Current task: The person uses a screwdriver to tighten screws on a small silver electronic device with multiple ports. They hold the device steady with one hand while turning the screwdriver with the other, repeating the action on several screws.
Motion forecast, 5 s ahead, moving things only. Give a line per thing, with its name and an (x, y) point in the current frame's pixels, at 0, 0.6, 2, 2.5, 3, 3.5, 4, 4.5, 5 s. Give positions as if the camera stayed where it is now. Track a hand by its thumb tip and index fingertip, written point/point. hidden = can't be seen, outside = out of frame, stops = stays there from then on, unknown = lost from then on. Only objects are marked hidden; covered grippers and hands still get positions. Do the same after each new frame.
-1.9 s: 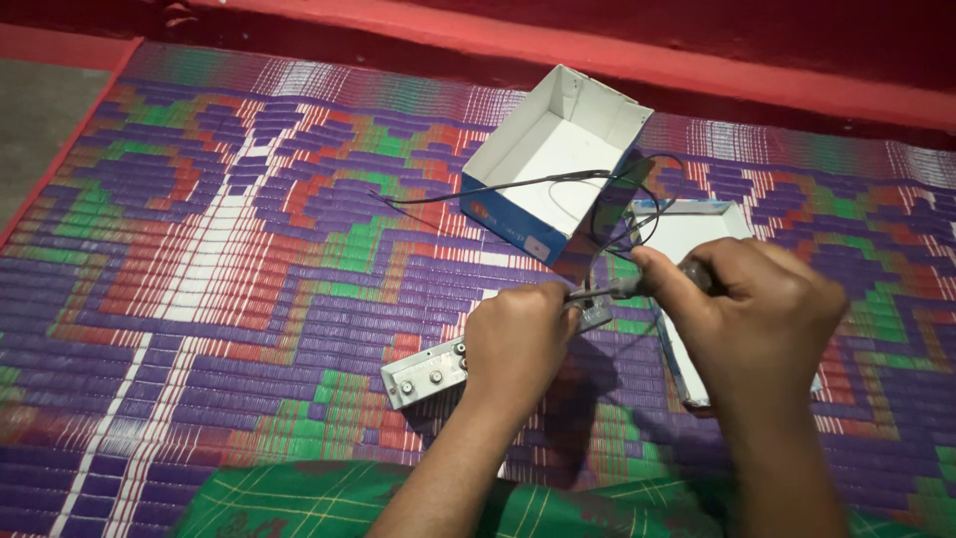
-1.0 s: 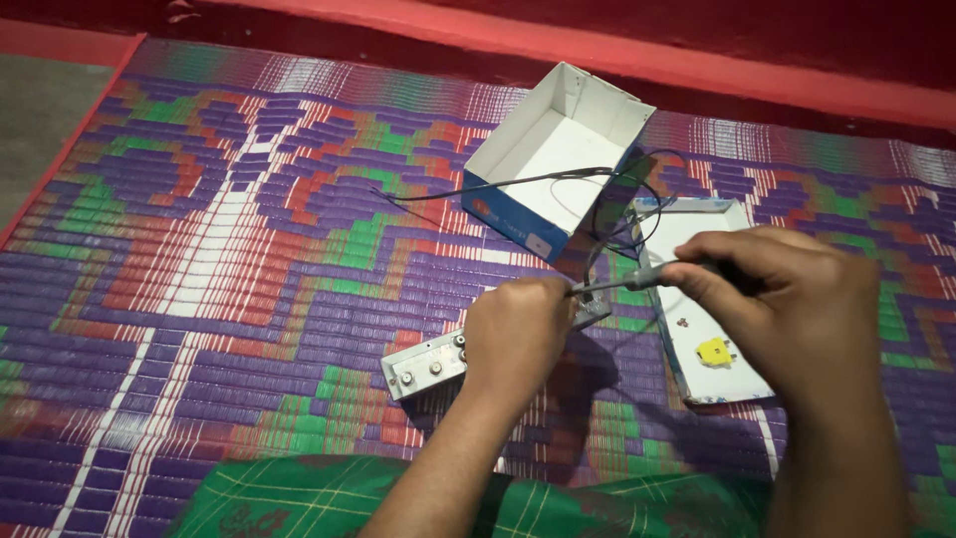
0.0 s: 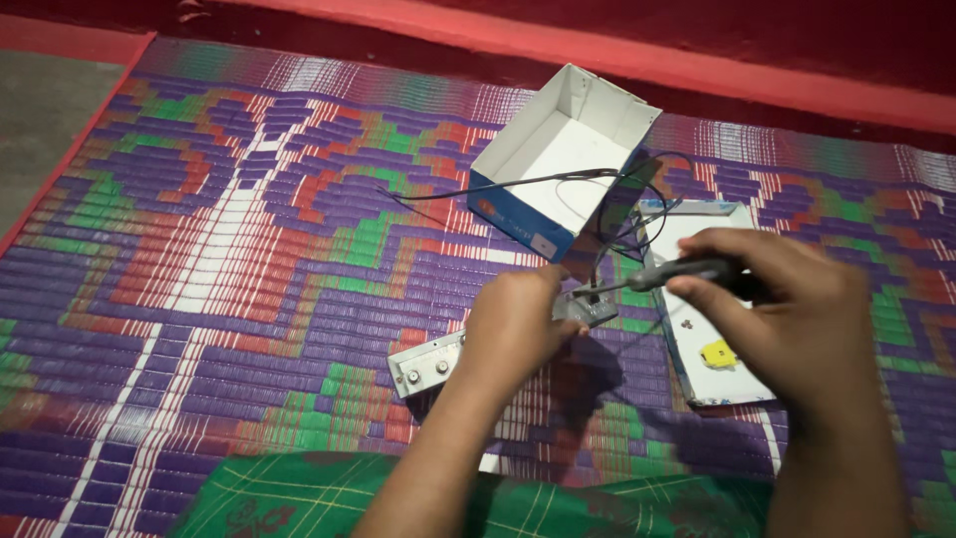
screwdriver with dark grey handle: (657, 276) (707, 249) (695, 309) hidden hidden hidden (678, 261) (663, 262) (658, 263)
left hand: (583, 330)/(565, 284) (576, 297)/(569, 296) (538, 272)/(550, 268) (556, 306)/(549, 283) (569, 344)/(553, 301) (569, 336)/(554, 304) stops
right hand: (678, 280)/(691, 242) (739, 245)/(768, 217) (692, 282)/(680, 262) (586, 339)/(579, 291) (581, 339)/(580, 281) (600, 329)/(602, 280) (704, 240)/(727, 214) (686, 241)/(714, 218) (674, 240)/(709, 217)

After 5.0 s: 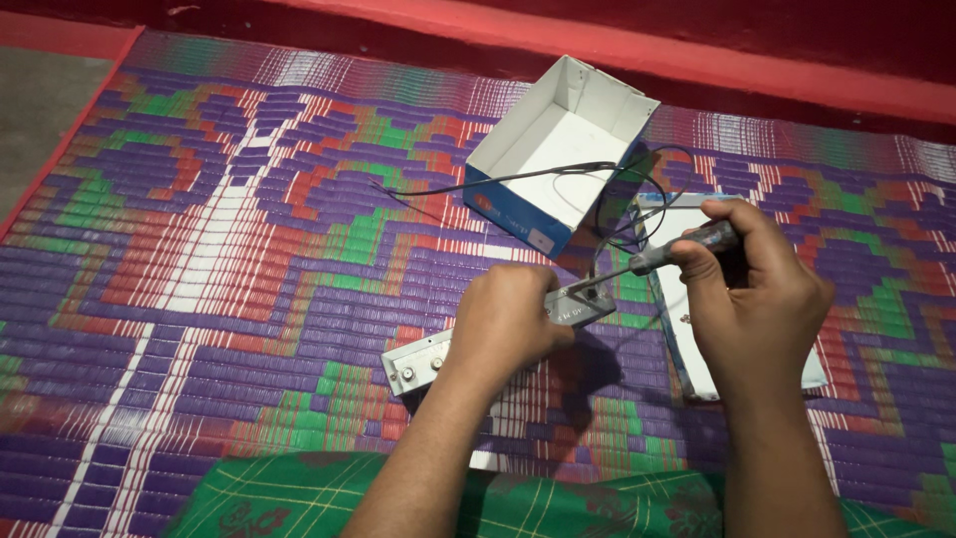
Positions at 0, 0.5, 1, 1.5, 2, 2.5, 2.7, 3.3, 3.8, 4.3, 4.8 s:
screwdriver with dark grey handle: (654, 259) (652, 258) (652, 259) (649, 260) (637, 258) (629, 263) (634, 265) (641, 278) (639, 283) (637, 276) (647, 267)
left hand: (568, 332)/(549, 298) (566, 332)/(549, 301) (568, 334)/(549, 302) (566, 331)/(549, 301) (567, 331)/(549, 300) (568, 331)/(544, 299) (567, 327)/(545, 297) (576, 328)/(547, 294) (582, 306)/(576, 274) (579, 307)/(573, 277) (581, 303)/(571, 282)
right hand: (670, 235)/(705, 211) (668, 238)/(703, 208) (668, 237)/(701, 206) (662, 240)/(700, 208) (673, 234)/(683, 197) (648, 251)/(669, 220) (647, 259)/(687, 226) (627, 267)/(701, 281) (620, 276)/(705, 295) (663, 295)/(662, 239) (669, 252)/(701, 245)

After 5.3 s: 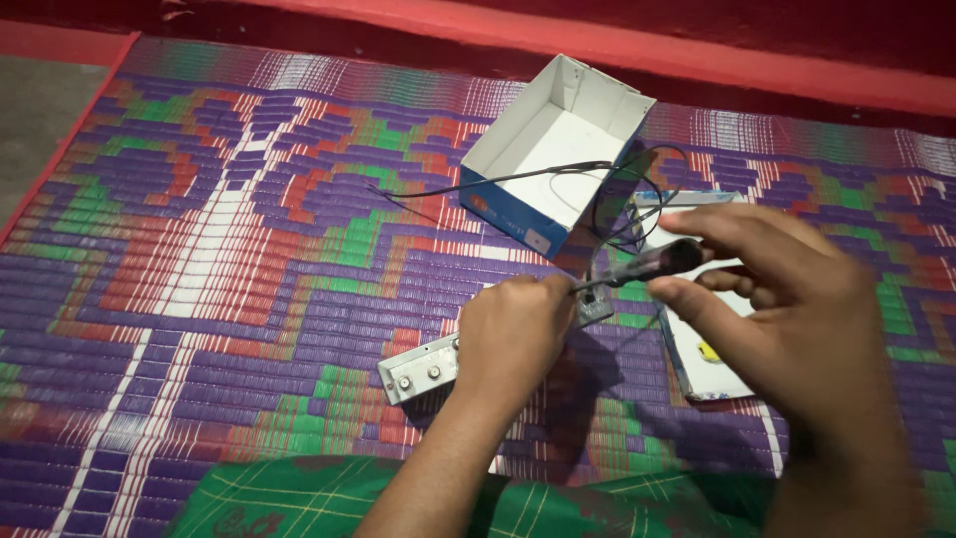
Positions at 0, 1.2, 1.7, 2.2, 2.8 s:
left hand: (574, 297)/(557, 301) (564, 295)/(556, 302) (567, 297)/(557, 297) (575, 336)/(544, 299) (567, 341)/(545, 302)
right hand: (657, 285)/(674, 232) (660, 250)/(694, 235) (669, 269)/(681, 236) (654, 245)/(691, 252) (682, 280)/(681, 227)

